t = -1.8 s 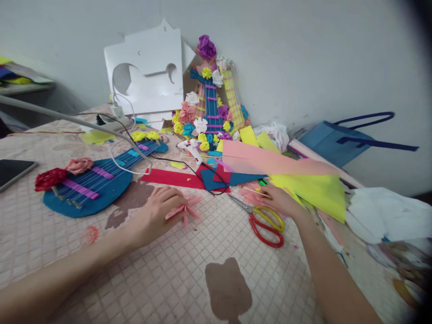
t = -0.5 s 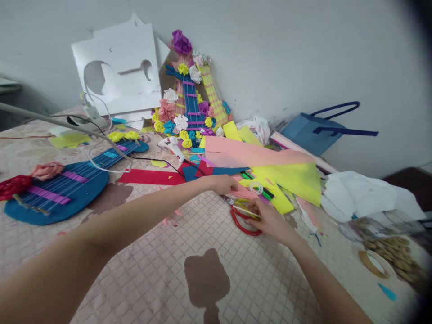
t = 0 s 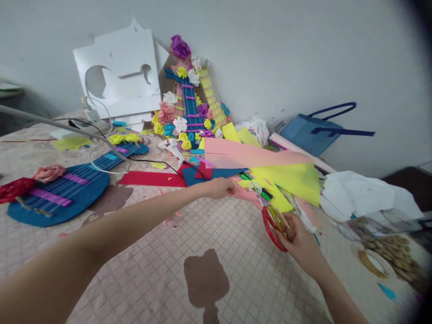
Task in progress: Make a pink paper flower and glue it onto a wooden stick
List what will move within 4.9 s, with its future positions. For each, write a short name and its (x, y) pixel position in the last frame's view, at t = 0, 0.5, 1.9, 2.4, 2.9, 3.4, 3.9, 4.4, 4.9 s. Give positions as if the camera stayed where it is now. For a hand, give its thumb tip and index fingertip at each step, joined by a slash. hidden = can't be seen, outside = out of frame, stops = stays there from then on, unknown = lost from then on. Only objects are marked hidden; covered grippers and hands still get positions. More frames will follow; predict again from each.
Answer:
thin wooden stick: (283, 220) (258, 200) (180, 215) (191, 224) (192, 223) (185, 223) stops
red and yellow scissors: (274, 222) (251, 207) stops
left hand: (226, 192)/(234, 196) (222, 194)/(235, 192) (153, 213)/(155, 212) (155, 231)/(163, 224) (163, 228)/(167, 227) (157, 226)/(167, 222) stops
right hand: (277, 229)/(278, 218) (257, 209)/(258, 204) (180, 219)/(178, 219) (175, 226)/(170, 222) (174, 227)/(170, 223) (176, 225)/(173, 225) (168, 228)/(170, 227) stops

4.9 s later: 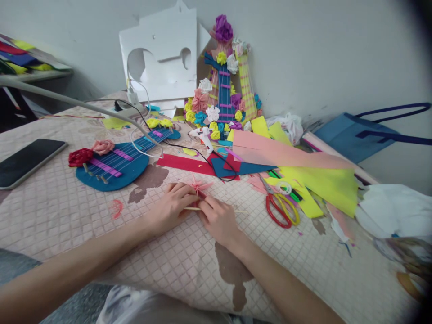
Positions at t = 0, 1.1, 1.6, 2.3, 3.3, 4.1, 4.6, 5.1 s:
left hand: (194, 206)/(201, 203) (197, 209)/(200, 208) (196, 210)/(200, 209) (193, 207)/(199, 206) (193, 207)/(193, 211) stops

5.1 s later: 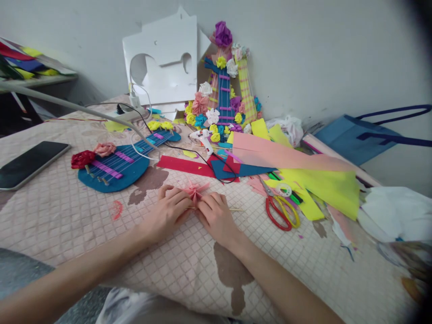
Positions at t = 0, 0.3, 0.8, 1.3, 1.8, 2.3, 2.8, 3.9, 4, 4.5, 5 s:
pink paper flower: (194, 193) (194, 195) (195, 196) (195, 196) (195, 198) (196, 199) (195, 200) (194, 203) stops
right hand: (197, 210)/(197, 211) (197, 210)/(196, 211) (196, 211)/(195, 210) (197, 211)/(197, 213) (196, 211)/(195, 211) (198, 210)/(197, 212) (198, 210)/(197, 210) (196, 215)/(197, 213) (196, 214)/(196, 212) (197, 212)/(196, 213) (192, 218)/(199, 222)

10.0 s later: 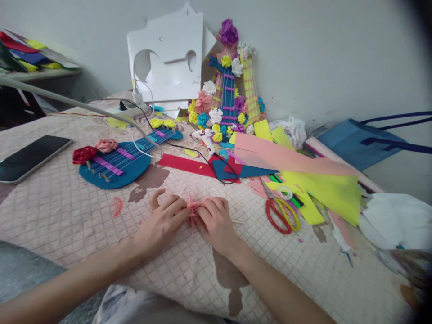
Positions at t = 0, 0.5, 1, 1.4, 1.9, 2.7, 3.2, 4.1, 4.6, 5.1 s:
pink paper flower: (193, 209) (193, 208) (193, 211) (195, 211) (196, 211) (189, 218) stops
thin wooden stick: (215, 217) (214, 220) (216, 225) (215, 221) (273, 215) (231, 168) (228, 173) (220, 186) stops
white hot glue gun: (205, 137) (205, 137) (205, 137) (205, 137) (205, 137) (205, 137) (202, 133) (219, 213) (215, 217) (213, 216)
left hand: (188, 213)/(190, 218) (185, 213)/(188, 219) (187, 215)/(191, 217) (189, 215)/(193, 217) (189, 212)/(192, 215) (181, 222)/(186, 224) (179, 220)/(185, 225) (181, 224)/(188, 226) stops
right hand: (195, 216)/(195, 216) (194, 217)/(193, 217) (197, 219)/(197, 216) (222, 225)/(221, 228) (271, 226)/(266, 219) (228, 166)/(227, 162) (201, 141)/(205, 140) (225, 224)/(234, 224) (223, 227)/(230, 227) (221, 226)/(231, 226)

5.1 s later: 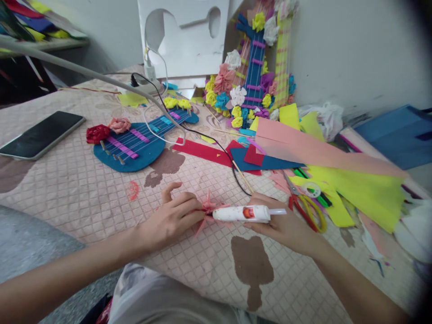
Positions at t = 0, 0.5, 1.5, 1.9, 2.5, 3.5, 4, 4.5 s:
white hot glue gun: (243, 213) (245, 218) (259, 214) (260, 143) (221, 122) stops
left hand: (201, 216)/(207, 218) (202, 216)/(208, 218) (204, 209)/(207, 212) (202, 207)/(206, 211) (204, 207)/(207, 211) (203, 208)/(206, 209) (204, 205)/(204, 203) (206, 206)/(203, 201)
right hand: (245, 222)/(255, 223) (248, 226)/(252, 224) (260, 227)/(265, 222) (254, 158)/(253, 156) (220, 133)/(223, 129) (217, 209)/(218, 190) (216, 211)/(217, 192) (215, 203)/(207, 207)

